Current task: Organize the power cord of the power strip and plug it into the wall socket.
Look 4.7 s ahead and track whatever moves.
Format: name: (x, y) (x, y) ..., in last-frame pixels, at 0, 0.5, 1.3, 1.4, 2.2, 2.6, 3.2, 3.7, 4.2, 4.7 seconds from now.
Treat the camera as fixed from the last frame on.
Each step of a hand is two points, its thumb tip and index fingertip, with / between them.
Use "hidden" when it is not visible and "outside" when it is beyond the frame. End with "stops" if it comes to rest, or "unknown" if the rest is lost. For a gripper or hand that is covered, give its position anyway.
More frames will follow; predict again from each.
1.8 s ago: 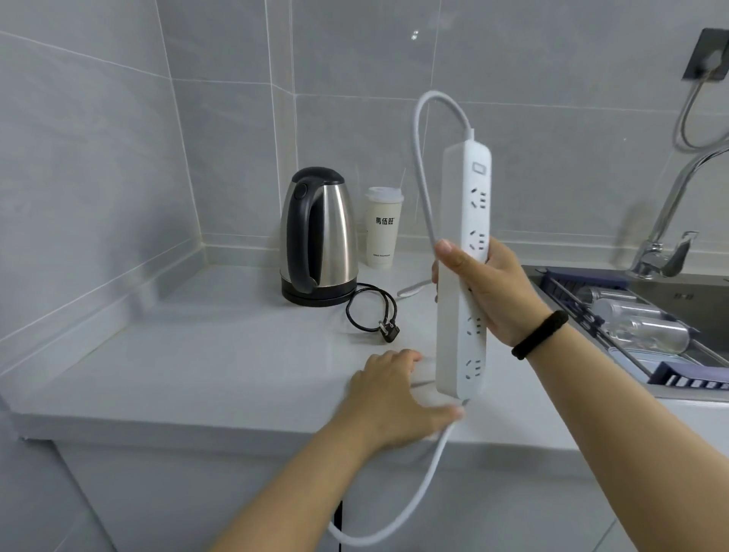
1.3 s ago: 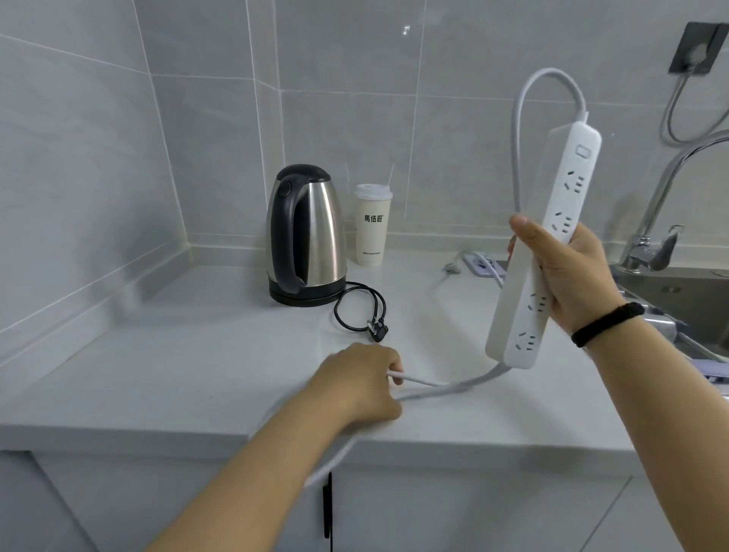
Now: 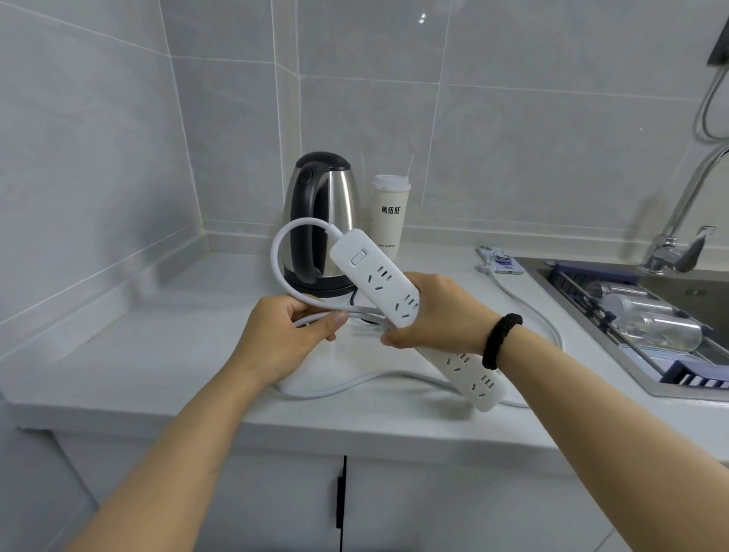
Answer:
white power strip: (418, 320) (431, 295) (423, 330) (422, 333) (406, 335) (401, 247) (452, 242) (513, 292) (465, 330) (429, 333)
white power strip cord with plug: (319, 319) (289, 341) (296, 275) (296, 275) (270, 301) (403, 368) (429, 363) (380, 348) (384, 353) (384, 363)
left hand: (345, 313)/(343, 313) (312, 341)/(301, 360) (297, 274)/(302, 271) (295, 271)/(301, 270) (257, 288)/(287, 301) (417, 383)/(430, 421) (454, 387)/(467, 376) (381, 314)/(399, 328) (381, 362)/(392, 385) (361, 334)/(388, 359)
right hand: (382, 338)/(388, 309) (406, 316)/(410, 290) (382, 366)/(390, 334) (380, 368)/(392, 336) (373, 346)/(378, 325) (359, 253)/(369, 243) (399, 241)/(407, 234) (454, 282)/(463, 273) (416, 301)/(418, 305) (378, 331)/(383, 325)

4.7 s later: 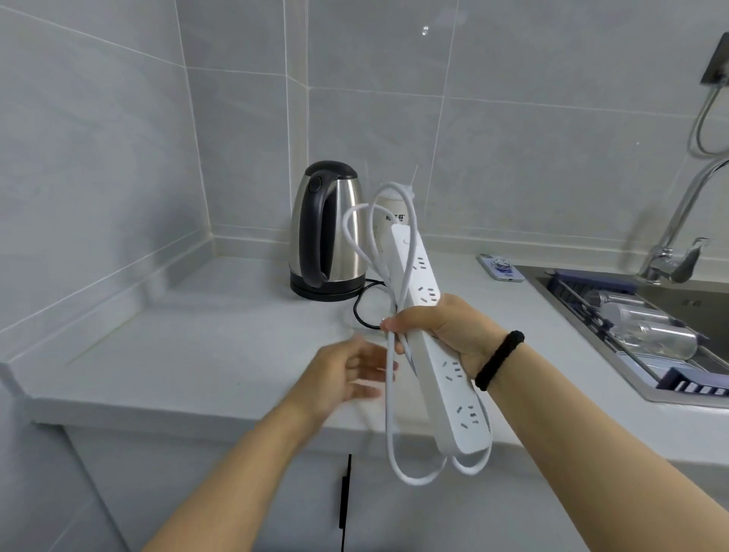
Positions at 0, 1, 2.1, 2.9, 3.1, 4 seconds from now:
white power strip: (434, 336) (359, 381) (198, 305) (224, 309) (223, 302) (219, 303)
white power strip cord with plug: (391, 364) (242, 336) (177, 368) (164, 345) (165, 333) (167, 320)
left hand: (368, 336)/(394, 361) (264, 288)/(278, 291) (183, 295)/(203, 304) (188, 307)/(182, 316) (187, 300)/(176, 304) (180, 264)/(173, 283)
right hand: (385, 333)/(390, 328) (306, 383)/(315, 363) (176, 290)/(182, 291) (193, 282)/(213, 291) (208, 281)/(228, 281) (220, 286)/(244, 282)

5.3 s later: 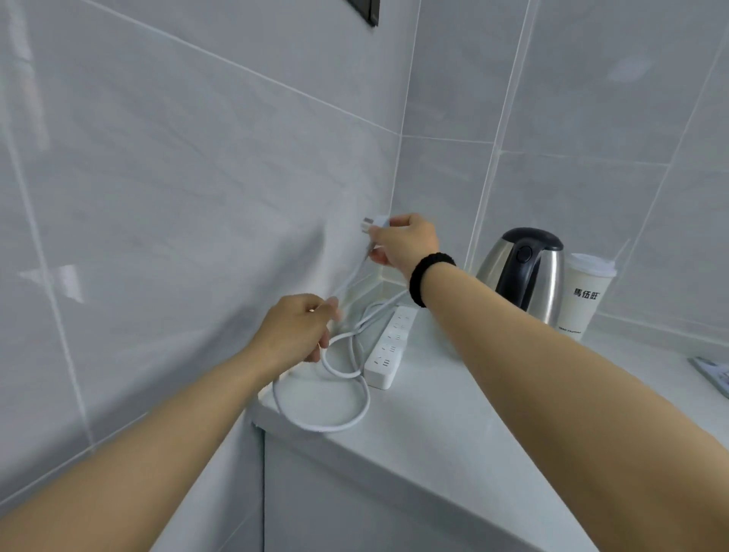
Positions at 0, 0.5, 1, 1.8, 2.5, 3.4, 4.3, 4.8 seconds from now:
white power strip cord with plug: (339, 298) (332, 269) (327, 205) (299, 167) (289, 168) (300, 170) (292, 171) (278, 172)
left hand: (334, 296)/(338, 320) (325, 248)/(353, 267) (320, 138)/(352, 158) (279, 93)/(314, 113) (266, 91)/(303, 110) (255, 87)/(294, 106) (256, 93)/(293, 112) (284, 117)/(257, 77)
right hand: (368, 226)/(385, 226) (386, 115)/(395, 103) outside outside outside outside outside outside

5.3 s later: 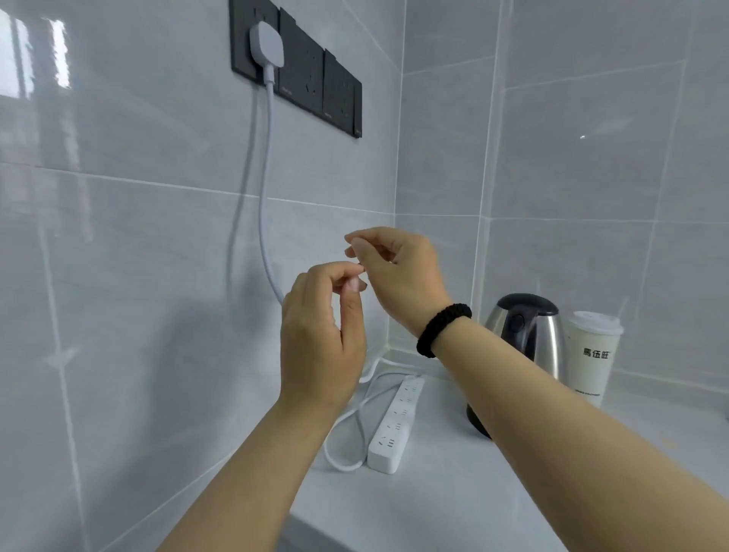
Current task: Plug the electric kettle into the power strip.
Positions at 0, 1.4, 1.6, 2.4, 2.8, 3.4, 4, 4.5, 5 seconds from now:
black kettle plug and cord: (536, 426) (536, 426) (690, 533) (639, 485) (606, 486) (482, 445) (430, 428) (407, 432) (393, 430)
left hand: (348, 278)/(355, 268) (594, 483)/(601, 469) (627, 519)/(618, 484) (587, 461)/(579, 447) (558, 448)/(554, 458) (417, 442)/(415, 415) (401, 462)/(370, 417) (399, 453)/(376, 408) (398, 431)/(393, 418)
right hand: (359, 241)/(345, 240) (626, 463)/(616, 474) (634, 481)/(617, 482) (584, 490)/(576, 457) (564, 480)/(541, 458) (465, 438)/(459, 454) (428, 422)/(429, 445) (410, 427)/(399, 425) (443, 410)/(440, 407)

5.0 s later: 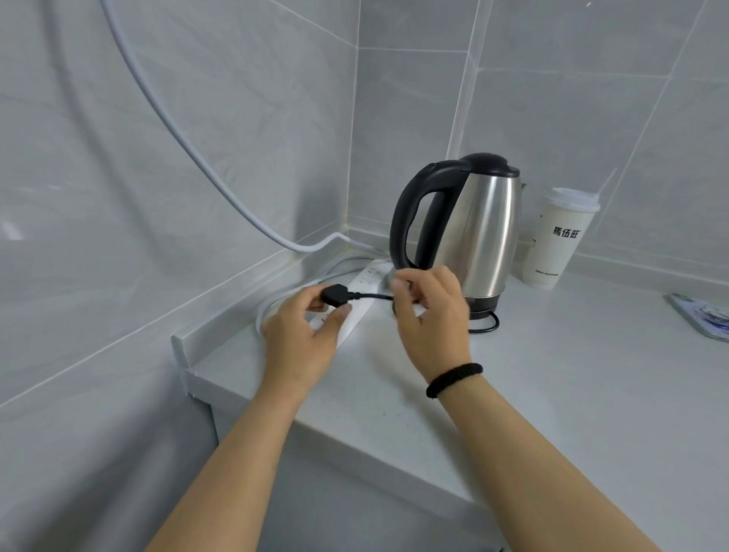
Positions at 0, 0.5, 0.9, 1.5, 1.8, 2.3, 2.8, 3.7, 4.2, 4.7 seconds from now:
black kettle plug and cord: (335, 296) (338, 304) (332, 307) (356, 300) (357, 308) (329, 298) (328, 300) (325, 308) stops
left hand: (347, 304)/(341, 290) (355, 312)/(329, 313) (341, 323)/(320, 319) (351, 312)/(347, 286) (334, 280)/(337, 272) (312, 276)/(308, 261) (309, 280)/(309, 268) (315, 295)/(313, 275) (317, 293)/(306, 269) (316, 294)/(307, 272)
right hand: (398, 281)/(396, 277) (355, 276)/(359, 273) (320, 283)/(334, 263) (351, 307)/(344, 255) (365, 314)/(337, 284) (334, 305)/(325, 287) (338, 301)/(328, 289) (337, 311)/(325, 302) (345, 315)/(326, 306) (351, 318)/(324, 308)

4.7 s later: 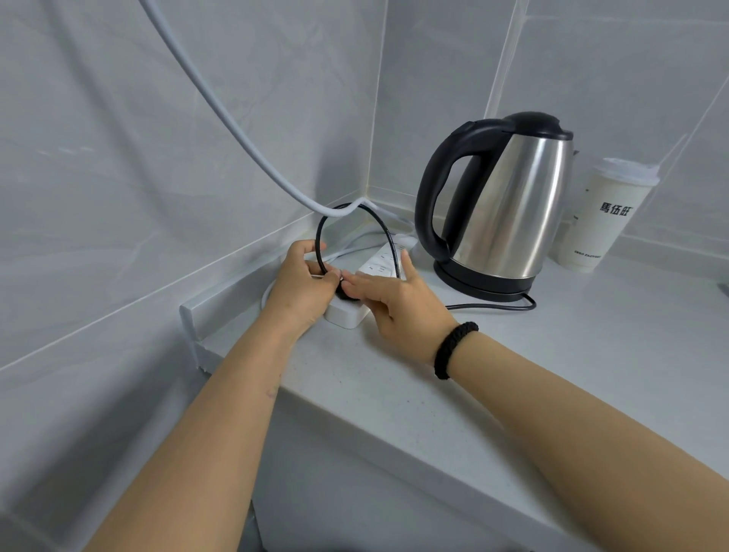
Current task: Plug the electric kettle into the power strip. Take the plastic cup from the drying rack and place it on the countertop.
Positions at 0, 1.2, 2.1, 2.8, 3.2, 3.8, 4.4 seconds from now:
steel electric kettle with black base: (499, 207) (499, 207) (488, 204) (460, 201) (452, 202) (441, 214) (441, 214)
left hand: (335, 268)/(326, 243) (440, 293)/(435, 273) (438, 236)/(402, 199) (449, 244)/(425, 218) (441, 258)/(417, 231) (540, 311)/(534, 312) (702, 355)/(693, 360)
right hand: (372, 295)/(343, 283) (480, 299)/(466, 291) (505, 263)/(517, 262) (460, 279)/(494, 252) (482, 270)/(521, 238) (577, 301)/(570, 310) outside

